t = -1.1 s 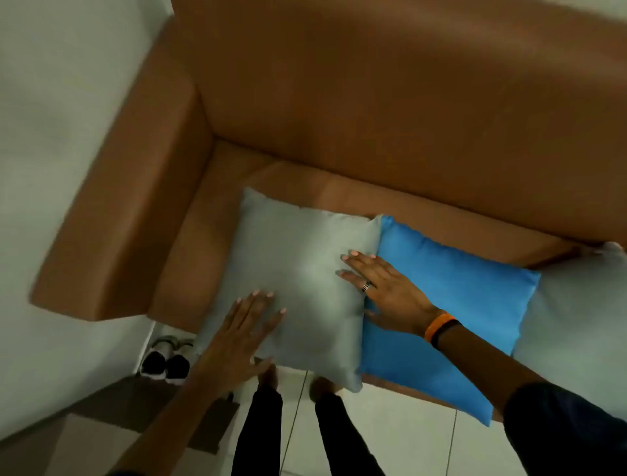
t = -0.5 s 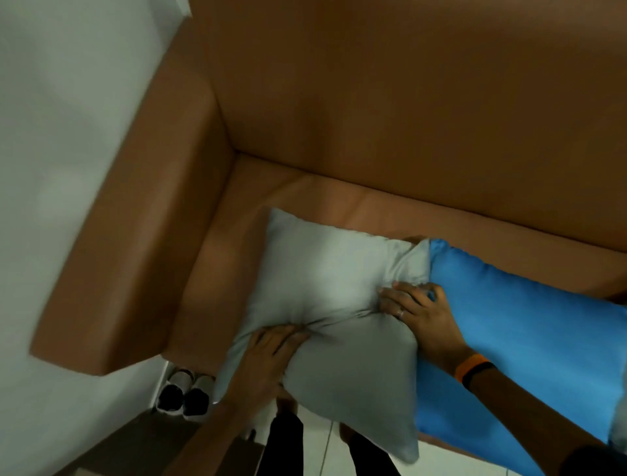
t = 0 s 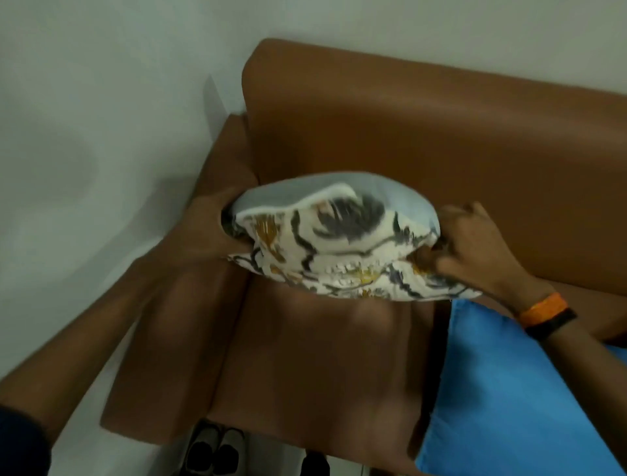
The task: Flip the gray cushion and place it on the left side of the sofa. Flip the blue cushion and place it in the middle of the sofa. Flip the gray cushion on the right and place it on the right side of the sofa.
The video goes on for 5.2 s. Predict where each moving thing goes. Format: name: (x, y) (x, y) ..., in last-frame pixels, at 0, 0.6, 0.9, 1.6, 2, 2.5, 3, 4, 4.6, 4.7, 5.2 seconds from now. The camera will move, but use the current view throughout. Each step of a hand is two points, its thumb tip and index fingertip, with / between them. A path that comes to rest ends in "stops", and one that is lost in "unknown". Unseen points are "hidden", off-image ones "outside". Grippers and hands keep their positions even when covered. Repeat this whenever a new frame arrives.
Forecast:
gray cushion with cream floral face: (335, 238) (330, 195) (321, 188) (257, 187) stops
blue cushion with navy patterned face: (519, 402) (519, 402) (519, 402) (519, 402) (526, 406) (574, 281) (549, 252) (549, 260) stops
left hand: (249, 238)/(242, 205) (259, 199)/(249, 180) (315, 255)/(302, 215) outside/(490, 424) (486, 442)/(461, 427) (503, 306)/(491, 264) (507, 286)/(490, 242) (618, 443)/outside outside outside outside
right hand: (409, 244)/(430, 241) (394, 183)/(398, 178) (425, 244)/(433, 217) (601, 446)/(582, 417) (614, 447)/(597, 411) outside outside outside outside outside outside

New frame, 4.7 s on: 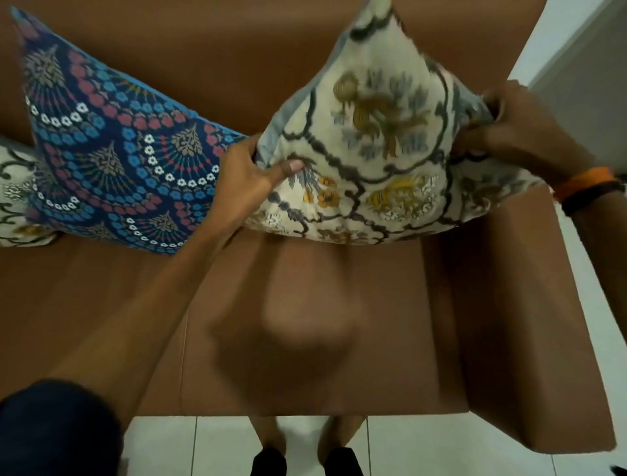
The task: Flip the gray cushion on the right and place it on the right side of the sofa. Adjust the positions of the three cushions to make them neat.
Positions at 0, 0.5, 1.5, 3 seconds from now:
gray cushion with cream floral face: (20, 194) (20, 194) (20, 194) (69, 164)
blue cushion with navy patterned face: (122, 157) (122, 157) (125, 159) (13, 156)
gray cushion with cream floral face: (377, 152) (381, 154) (337, 150) hidden
left hand: (300, 163)/(290, 153) (319, 145)/(301, 116) (118, 140)/(67, 99) outside
right hand: (443, 144)/(471, 145) (458, 120)/(464, 102) (165, 136)/(189, 99) outside

